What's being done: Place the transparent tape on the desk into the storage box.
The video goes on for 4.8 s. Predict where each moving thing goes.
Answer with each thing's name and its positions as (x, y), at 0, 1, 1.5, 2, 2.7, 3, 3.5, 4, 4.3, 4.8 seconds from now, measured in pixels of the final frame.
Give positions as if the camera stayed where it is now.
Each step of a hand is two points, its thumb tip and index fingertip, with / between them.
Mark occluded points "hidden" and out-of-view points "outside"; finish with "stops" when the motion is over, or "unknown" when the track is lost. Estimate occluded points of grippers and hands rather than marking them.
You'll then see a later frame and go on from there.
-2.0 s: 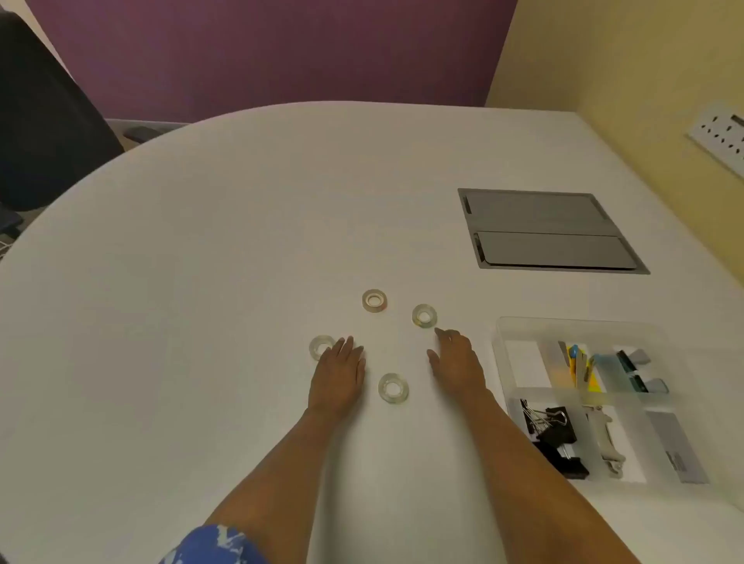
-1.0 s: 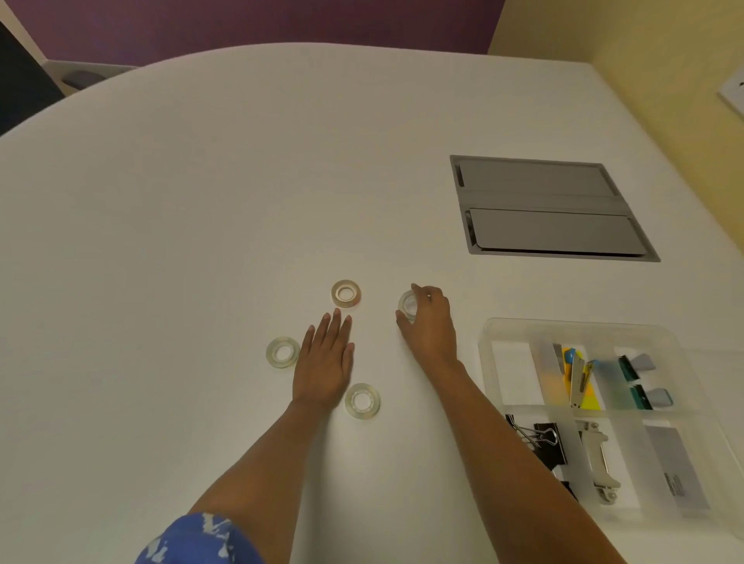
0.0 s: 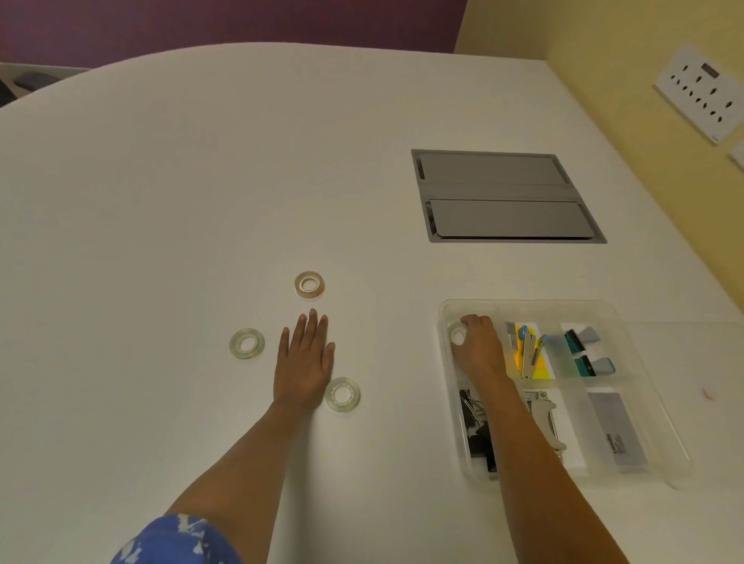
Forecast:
amber-tinted clear tape roll: (309, 284) (309, 284) (305, 285) (339, 268) (470, 342) (461, 357) (464, 364) stops
left hand: (326, 344)/(320, 313) (316, 332)/(306, 304) stops
right hand: (451, 344)/(464, 321) (316, 290)/(325, 261) (309, 295)/(298, 271) (338, 281)/(334, 249) (464, 358)/(472, 328) (462, 367)/(461, 340) (456, 377)/(463, 349) (456, 375)/(468, 348) (461, 345)/(476, 326) (443, 302)/(446, 289)

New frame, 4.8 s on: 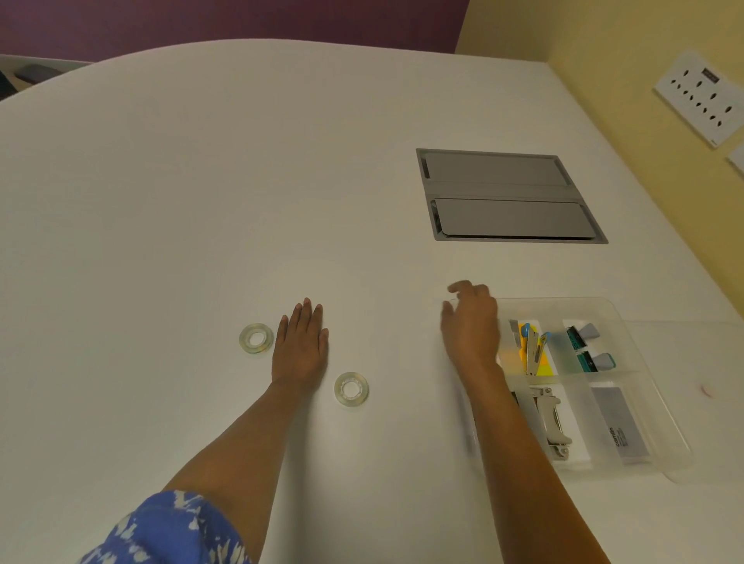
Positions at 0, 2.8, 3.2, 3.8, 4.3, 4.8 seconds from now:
clear tape roll: (351, 388) (351, 388) (351, 388) (351, 388) (351, 388) (356, 374)
left hand: (320, 330)/(315, 302) (496, 348)/(494, 326) (499, 350)/(496, 325) (386, 331)/(388, 319) (317, 366)/(314, 338) (318, 374)/(311, 343)

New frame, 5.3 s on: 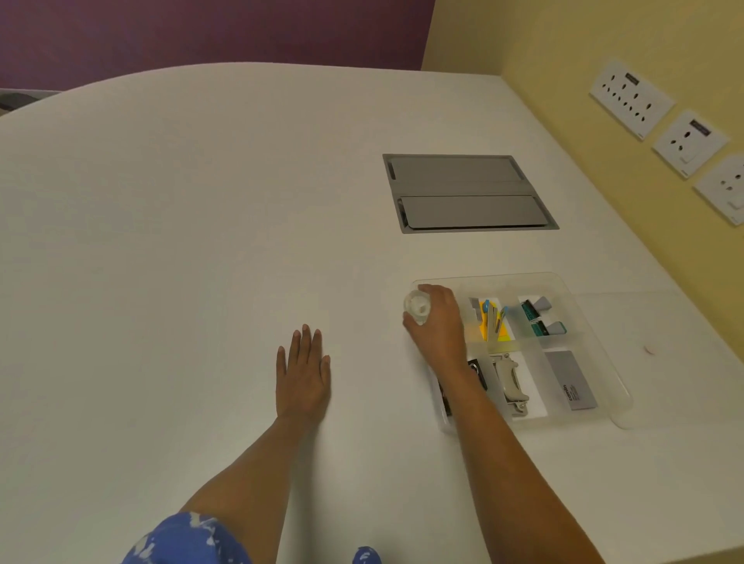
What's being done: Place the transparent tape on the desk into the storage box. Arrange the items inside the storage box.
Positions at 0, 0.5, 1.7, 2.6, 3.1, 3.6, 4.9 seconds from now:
clear tape roll: (417, 305) (449, 330) hidden hidden (456, 334) stops
left hand: (322, 357)/(312, 328) (332, 357)/(320, 328) (333, 357)/(321, 329) (340, 344)/(334, 320) (438, 303)/(431, 293) (437, 316)/(430, 310) (438, 323)/(427, 325)
right hand: (410, 318)/(424, 289) (446, 335)/(456, 314) (439, 321)/(435, 317) (438, 306)/(438, 304) (446, 307)/(453, 302) (453, 307)/(449, 300) (454, 317)/(449, 316)

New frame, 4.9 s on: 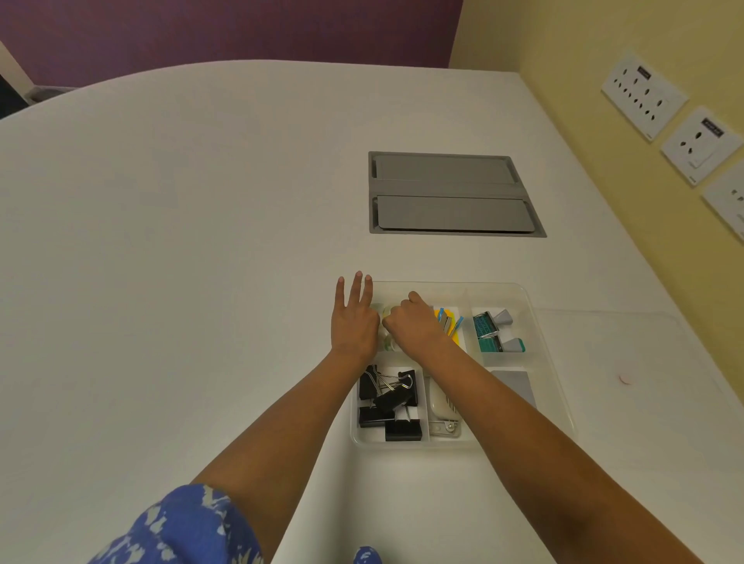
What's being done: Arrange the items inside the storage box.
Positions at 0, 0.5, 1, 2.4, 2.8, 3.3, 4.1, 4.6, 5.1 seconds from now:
left hand: (380, 328)/(370, 330) (378, 319)/(374, 309) (361, 305)/(358, 278) (349, 307)/(350, 284) stops
right hand: (399, 324)/(396, 322) (399, 314)/(397, 307) (399, 317)/(393, 312) (391, 316)/(393, 324) (409, 324)/(396, 316) (398, 318)/(390, 308) (393, 340)/(393, 333) (401, 313)/(398, 316) (400, 315)/(399, 318)

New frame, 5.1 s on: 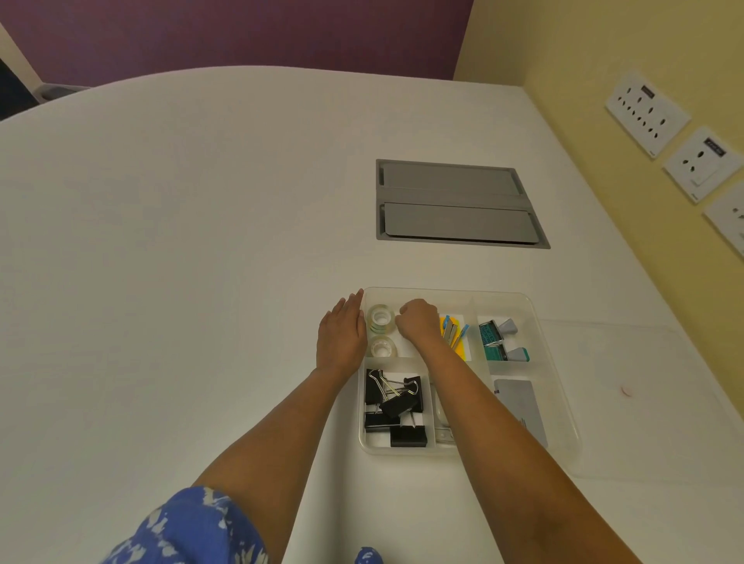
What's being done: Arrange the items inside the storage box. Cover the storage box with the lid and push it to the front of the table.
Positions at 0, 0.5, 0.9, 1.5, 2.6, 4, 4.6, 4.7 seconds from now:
clear plastic lid with red dot: (625, 392) (625, 392) (625, 392) (625, 392) (637, 377) (478, 251) (449, 354) (446, 358)
left hand: (357, 312)/(358, 290) (361, 328)/(361, 309) (406, 359)/(409, 341) (626, 382)/(629, 367) (631, 399)/(589, 376) (392, 280)/(383, 265) (360, 315)/(352, 318) (358, 317)/(350, 322)
right hand: (406, 321)/(406, 325) (406, 333)/(409, 319) (467, 367)/(466, 347) (671, 398)/(670, 377) outside (585, 307)/(585, 283) (552, 360)/(557, 345) (554, 360)/(558, 346)

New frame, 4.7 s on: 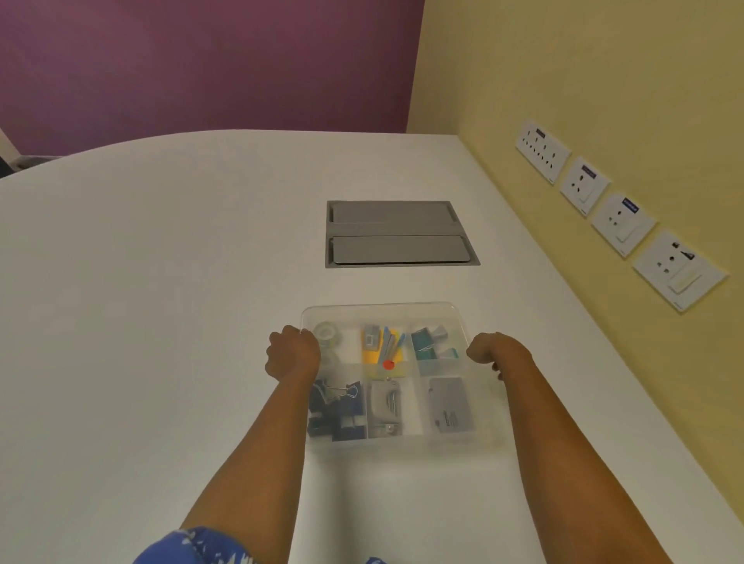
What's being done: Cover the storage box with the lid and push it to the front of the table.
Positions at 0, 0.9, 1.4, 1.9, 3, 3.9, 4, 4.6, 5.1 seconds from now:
left hand: (299, 332)/(295, 338) (302, 311)/(305, 316) (301, 308)/(299, 331) (303, 309)/(304, 327) (301, 370)/(300, 363) (350, 323)/(335, 300) (349, 322)/(333, 297) (349, 319)/(335, 297) (329, 308)/(322, 298)
right hand: (473, 354)/(481, 344) (455, 302)/(457, 311) (452, 300)/(456, 320) (452, 301)/(459, 310) (474, 364)/(477, 368) (424, 325)/(436, 300) (422, 324)/(431, 299) (425, 314)/(431, 298) (443, 302)/(446, 292)

